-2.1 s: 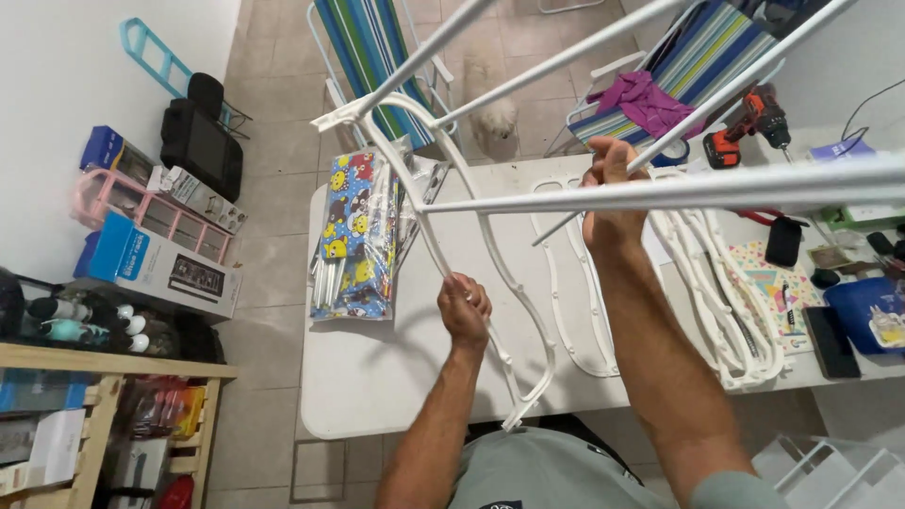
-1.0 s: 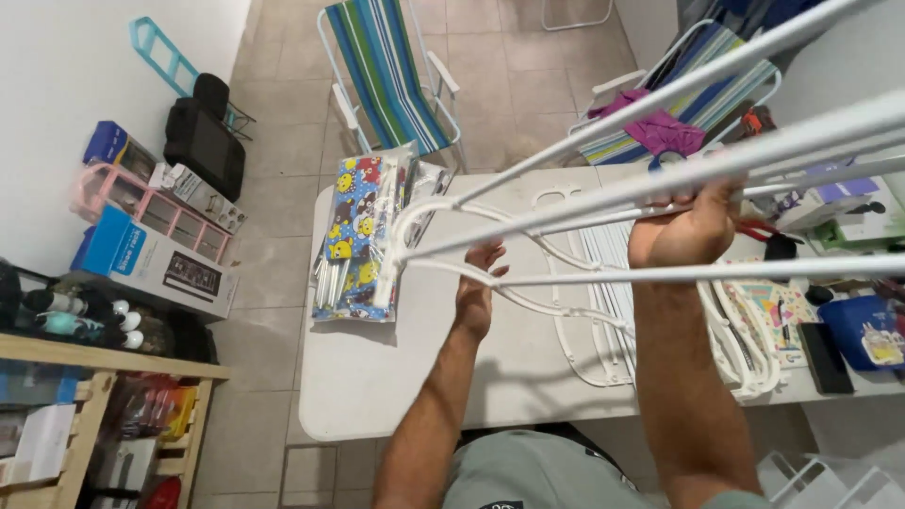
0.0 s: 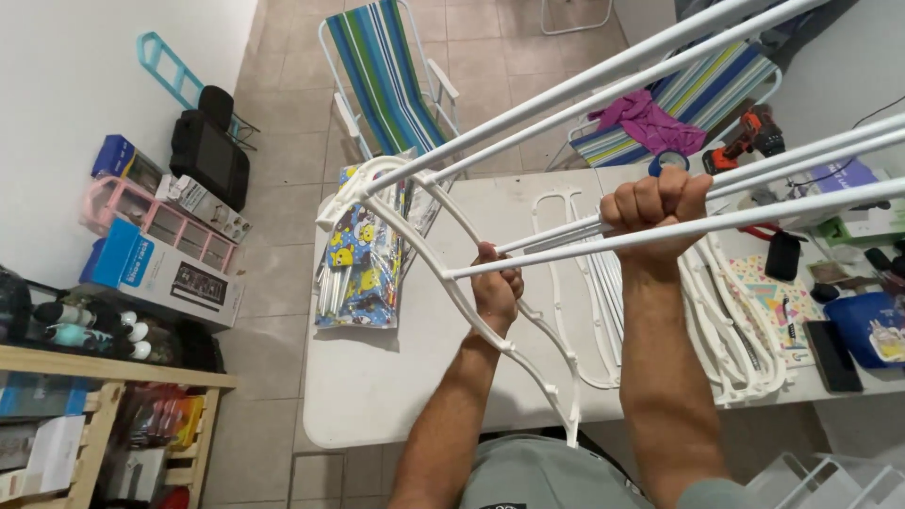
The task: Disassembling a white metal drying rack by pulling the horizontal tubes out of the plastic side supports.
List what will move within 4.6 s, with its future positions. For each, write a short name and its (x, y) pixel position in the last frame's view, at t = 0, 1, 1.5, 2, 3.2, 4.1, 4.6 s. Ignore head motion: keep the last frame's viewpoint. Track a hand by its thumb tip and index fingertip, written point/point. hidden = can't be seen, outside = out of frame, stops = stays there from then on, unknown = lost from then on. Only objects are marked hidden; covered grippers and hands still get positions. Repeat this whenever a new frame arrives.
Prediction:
white curved plastic side support: (467, 276) (501, 255) (492, 252) (494, 236) (320, 274) (370, 286) (387, 264)
white metal tube: (714, 187) (705, 153) (746, 168) (756, 180) (678, 298) hidden hidden
white metal tube: (714, 178) (718, 144) (716, 188) (742, 175) (684, 299) hidden hidden
white metal tube: (686, 229) (702, 152) (715, 220) (711, 200) (353, 125) (419, 138) (489, 137)
white metal tube: (622, 92) (613, 63) (658, 60) (711, 56) (297, 85) (377, 95) (397, 93)
white metal tube: (559, 95) (521, 53) (687, 80) (607, 33) (190, 81) (294, 77) (322, 90)
left hand: (479, 238)/(499, 265) (513, 209)/(528, 244) (499, 206)/(514, 245) (512, 185)/(519, 227) (318, 239)/(346, 256) (365, 248)/(389, 264) (388, 225)/(412, 246)
right hand: (712, 175)/(673, 210) (676, 154)/(652, 185) (706, 160)/(680, 190) (738, 166)/(711, 194) (652, 317)/(655, 306) (629, 337)/(635, 326) (603, 276)/(606, 259)

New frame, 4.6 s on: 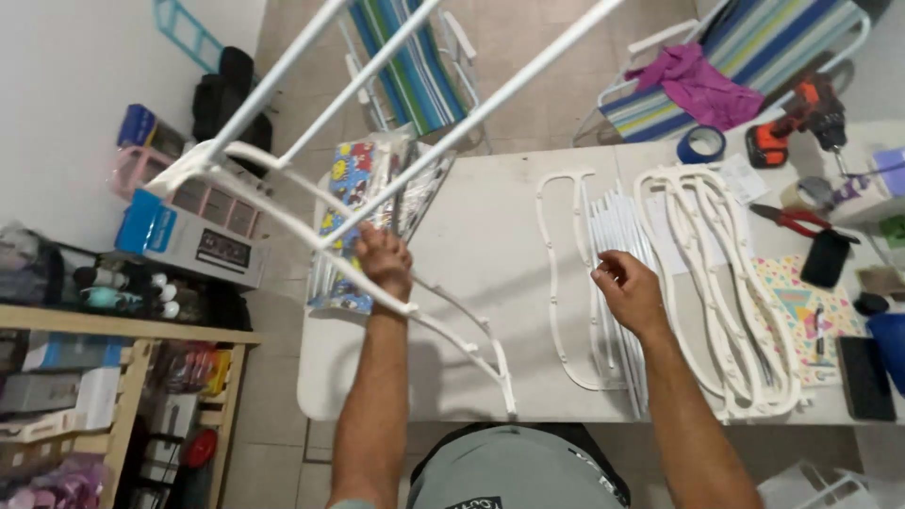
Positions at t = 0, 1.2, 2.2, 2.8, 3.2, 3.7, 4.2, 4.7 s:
white curved plastic side support: (353, 262) (406, 262) (446, 278) (460, 272) (360, 268) (336, 306) (356, 299) (384, 294)
white metal tube: (467, 124) (649, 195) (664, 142) (667, 136) (818, 212) (631, 301) (633, 299) hidden
white metal tube: (361, 78) (580, 62) (619, 41) (566, 54) (427, 77) (412, 128) (481, 124) (580, 138)
white metal tube: (276, 78) (614, 104) (694, 123) (698, 102) (460, 103) (400, 155) (468, 162) (639, 164)
left hand: (356, 220)/(381, 243) (420, 264)/(448, 296) (469, 256)/(473, 285) (473, 253)/(483, 274) (384, 261)/(395, 291) (347, 306)/(352, 341) (370, 300)/(373, 334) (405, 292)/(406, 329)
right hand: (595, 277)/(601, 259) (579, 217)/(530, 251) (599, 188)/(555, 224) (622, 172)/(572, 208) (817, 220)/(736, 236) (640, 342)/(646, 334) (632, 339)/(644, 332) (639, 283)/(653, 273)

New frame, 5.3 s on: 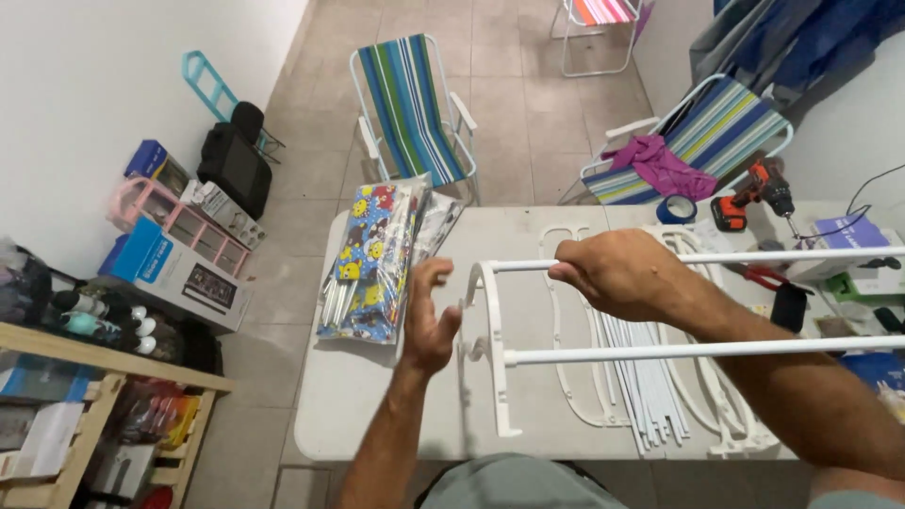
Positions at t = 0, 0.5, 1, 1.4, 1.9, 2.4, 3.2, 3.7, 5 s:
white curved plastic side support: (488, 339) (472, 323) (480, 301) (396, 316) (466, 288) (476, 374) (378, 317) (427, 334) (436, 317)
white metal tube: (700, 259) (687, 297) (671, 287) (749, 310) (767, 327) (747, 357) (811, 385) (664, 345) hidden
white metal tube: (707, 349) (712, 363) (723, 344) (646, 210) (725, 308) (706, 351) (825, 392) (642, 361) hidden
left hand: (452, 319)/(461, 274) (493, 262)/(489, 263) (504, 239)/(497, 249) (384, 204)/(402, 223) (490, 227)/(491, 230) (516, 395)/(502, 353) (340, 284)/(349, 304) (363, 327)/(366, 323) (281, 346)/(303, 335)
right hand: (552, 259)/(570, 269) (573, 279)/(601, 289) (619, 272)/(632, 286) (676, 303)/(707, 319) (691, 321)/(685, 312) (690, 356)/(711, 378) (784, 378)/(799, 361) (645, 386)/(646, 380) (603, 370)/(586, 380)

